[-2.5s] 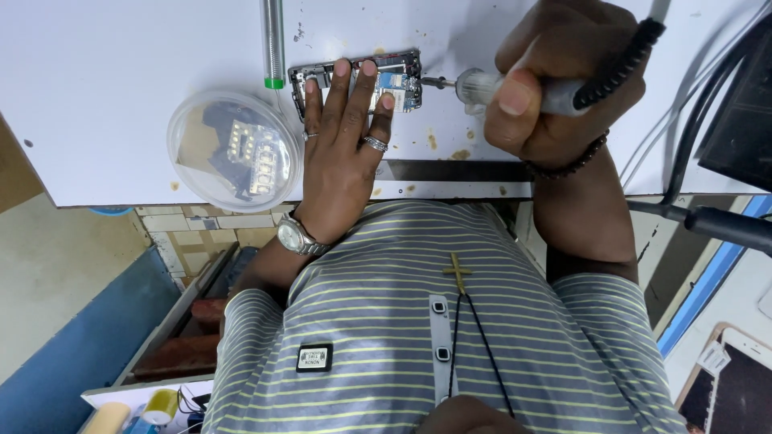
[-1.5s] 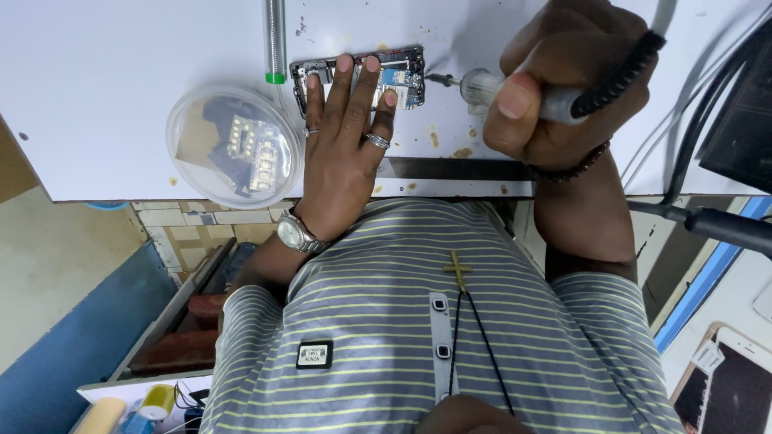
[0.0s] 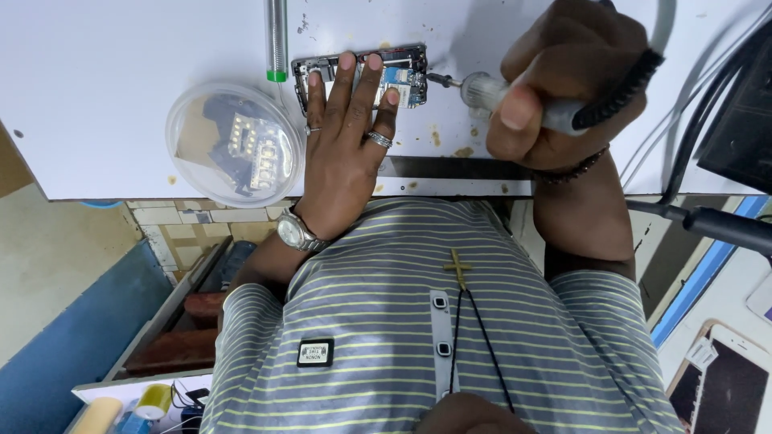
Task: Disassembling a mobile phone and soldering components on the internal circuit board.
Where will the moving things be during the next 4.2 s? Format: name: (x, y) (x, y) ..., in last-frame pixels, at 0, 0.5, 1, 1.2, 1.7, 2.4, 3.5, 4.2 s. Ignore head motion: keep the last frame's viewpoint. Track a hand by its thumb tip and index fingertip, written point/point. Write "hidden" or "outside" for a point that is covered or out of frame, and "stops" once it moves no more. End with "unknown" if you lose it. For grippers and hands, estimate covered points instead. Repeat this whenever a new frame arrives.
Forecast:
grey soldering iron: (510, 99) (629, 26) (437, 78) (375, 102) (364, 119) (371, 108) (609, 59) (557, 39)
opened smartphone with exposed circuit board: (359, 81) (362, 86) (399, 96) (395, 97) (384, 97) (386, 98) (388, 84) (368, 80)
left hand: (385, 121)/(397, 95) (362, 118)/(398, 94) (432, 143)/(432, 112) (432, 149)/(422, 140) (421, 152)/(407, 154) (417, 146)/(410, 145) (408, 132)/(419, 100) (413, 125)/(411, 78)
right hand: (513, 105)/(526, 94) (758, 58)/(714, 33) (459, 109)/(471, 51) (374, 125)/(403, 74) (354, 138)/(377, 94) (360, 126)/(387, 86) (705, 44)/(689, 28) (616, 4)/(591, 3)

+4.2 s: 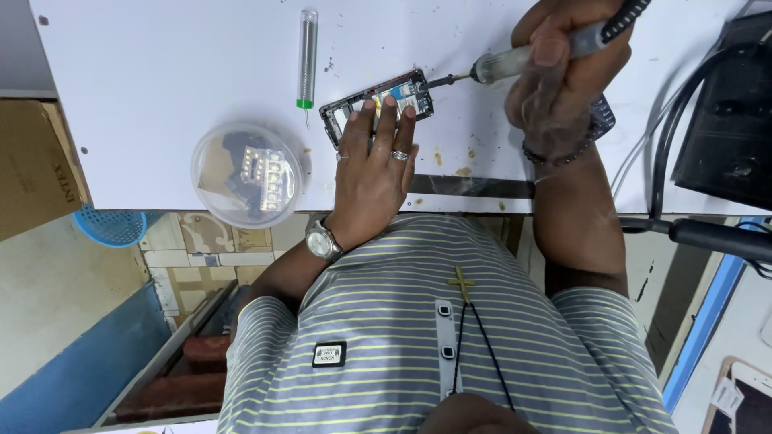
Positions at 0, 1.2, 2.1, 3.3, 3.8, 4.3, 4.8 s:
grey soldering iron: (521, 59) (510, 62) (511, 60) (504, 69) stops
right hand: (559, 30)/(544, 34) (541, 51)/(527, 43) (540, 50)/(525, 52) (524, 55)/(514, 55) (522, 68)/(512, 70) (518, 64)/(510, 69) (523, 57)/(513, 68)

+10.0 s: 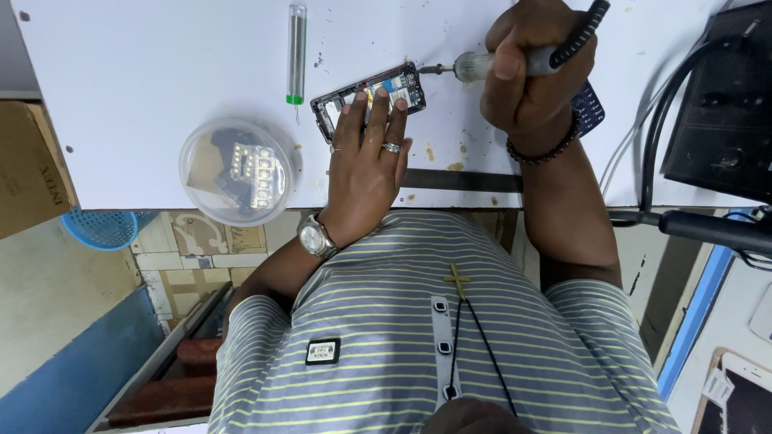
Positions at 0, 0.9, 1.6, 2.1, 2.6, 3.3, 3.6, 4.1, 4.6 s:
left hand: (408, 140)/(404, 102) (422, 132)/(404, 93) (435, 137)/(405, 100) (435, 137)/(401, 124) (434, 137)/(403, 118) (421, 130)/(398, 131) (422, 129)/(399, 130) (419, 126)/(401, 107) (418, 126)/(401, 107)
right hand: (507, 51)/(501, 60) (522, 48)/(512, 49) (524, 38)/(513, 43) (528, 47)/(516, 42) (526, 49)/(512, 51) (523, 42)/(511, 44) (524, 46)/(513, 43) (510, 44)/(504, 48) (510, 36)/(501, 43)

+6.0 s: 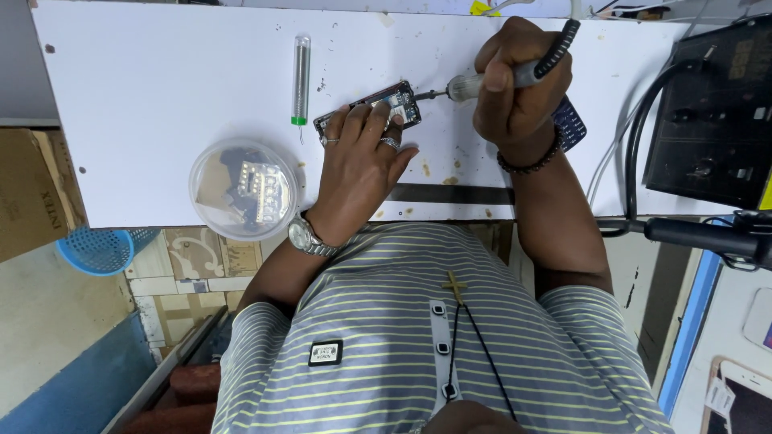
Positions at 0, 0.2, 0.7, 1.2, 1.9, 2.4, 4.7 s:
left hand: (417, 145)/(398, 131) (417, 145)/(399, 136) (417, 145)/(399, 131) (419, 145)/(400, 135) (417, 145)/(400, 131) (418, 144)/(399, 133) (427, 197)/(397, 119)

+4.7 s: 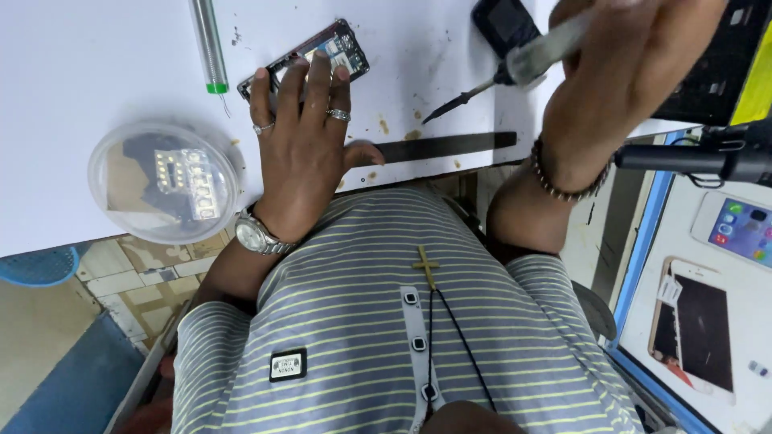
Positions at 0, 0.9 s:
left hand: (392, 155)/(342, 67) (386, 136)/(341, 65)

